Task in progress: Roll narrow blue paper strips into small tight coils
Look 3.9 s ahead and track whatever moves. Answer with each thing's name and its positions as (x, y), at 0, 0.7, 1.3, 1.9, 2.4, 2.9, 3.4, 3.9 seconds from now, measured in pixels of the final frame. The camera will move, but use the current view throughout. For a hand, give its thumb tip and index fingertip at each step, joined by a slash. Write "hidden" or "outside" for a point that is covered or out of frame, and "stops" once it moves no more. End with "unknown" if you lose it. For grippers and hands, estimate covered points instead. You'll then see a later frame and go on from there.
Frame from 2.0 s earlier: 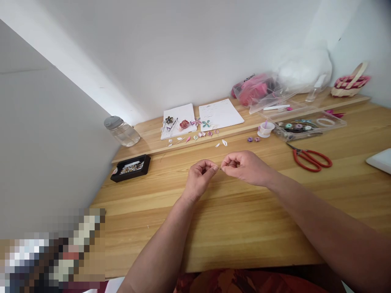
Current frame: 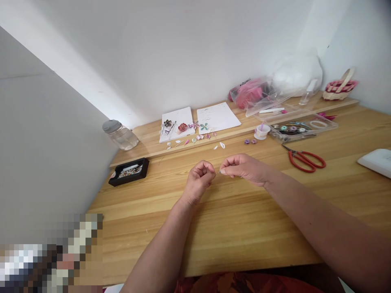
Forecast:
narrow blue paper strip: (218, 172) (221, 174) (218, 162) (213, 156) (213, 156) (214, 155) (215, 157) (215, 159)
left hand: (216, 175)/(213, 172) (217, 176)/(221, 179) (215, 168)/(213, 172) (208, 162)/(207, 167) (207, 162)/(206, 166) (206, 162)/(206, 167) (208, 162)/(207, 167) (209, 164)/(209, 169)
right hand: (222, 172)/(222, 173) (225, 174)/(224, 175) (224, 157)/(224, 166) (222, 160)/(219, 160) (221, 161)/(222, 166) (226, 154)/(223, 151) (224, 159)/(224, 161) (222, 163)/(224, 165)

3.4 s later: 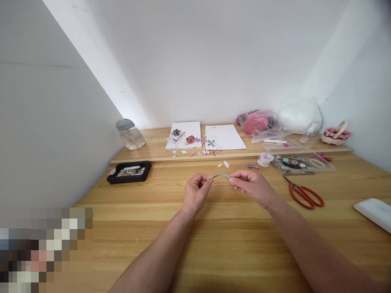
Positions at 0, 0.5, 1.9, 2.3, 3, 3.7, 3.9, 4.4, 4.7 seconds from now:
narrow blue paper strip: (221, 175) (220, 177) (220, 176) (222, 177) (223, 180) (223, 183) stops
left hand: (214, 178)/(211, 183) (213, 181)/(212, 186) (216, 182)/(214, 187) (216, 183)/(214, 187) (218, 186)/(216, 189) (222, 189)/(219, 192) stops

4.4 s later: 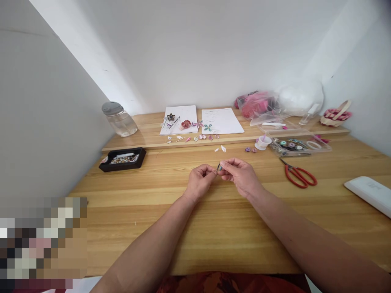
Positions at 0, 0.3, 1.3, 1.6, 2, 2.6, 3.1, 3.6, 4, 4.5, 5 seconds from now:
narrow blue paper strip: (219, 166) (219, 167) (220, 166) (219, 162) (217, 162) (215, 160) (216, 162) (227, 175) (217, 163) (227, 172) (214, 160)
left hand: (218, 172)/(216, 175) (219, 171)/(217, 174) (221, 170)/(218, 174) (220, 169)/(217, 172) (218, 168)/(216, 170) (216, 166)/(214, 168) (213, 167)/(213, 170) (217, 176)/(222, 179) (211, 167)/(212, 170) (218, 175)/(221, 180) (210, 164)/(211, 165)
right hand: (220, 162)/(224, 165) (220, 163)/(223, 164) (221, 161)/(223, 162) (224, 158)/(224, 161) (217, 168)/(217, 160) (219, 168)/(218, 167) (220, 172)/(217, 172) (222, 167)/(224, 170) (215, 172)/(220, 177) (222, 166)/(225, 168) (216, 174)/(221, 175)

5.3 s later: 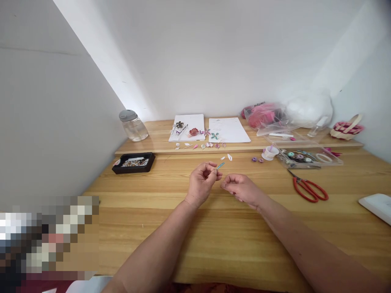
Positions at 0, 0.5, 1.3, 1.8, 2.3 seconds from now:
narrow blue paper strip: (220, 165) (225, 171) (229, 172) stops
left hand: (219, 170)/(216, 174) (220, 177)/(220, 179) (220, 176)/(220, 180) (225, 176)/(222, 181) (219, 170)/(221, 172)
right hand: (222, 184)/(228, 188) (223, 177)/(223, 166) (223, 173)/(228, 178) (224, 173)/(230, 178) (225, 172)/(232, 178)

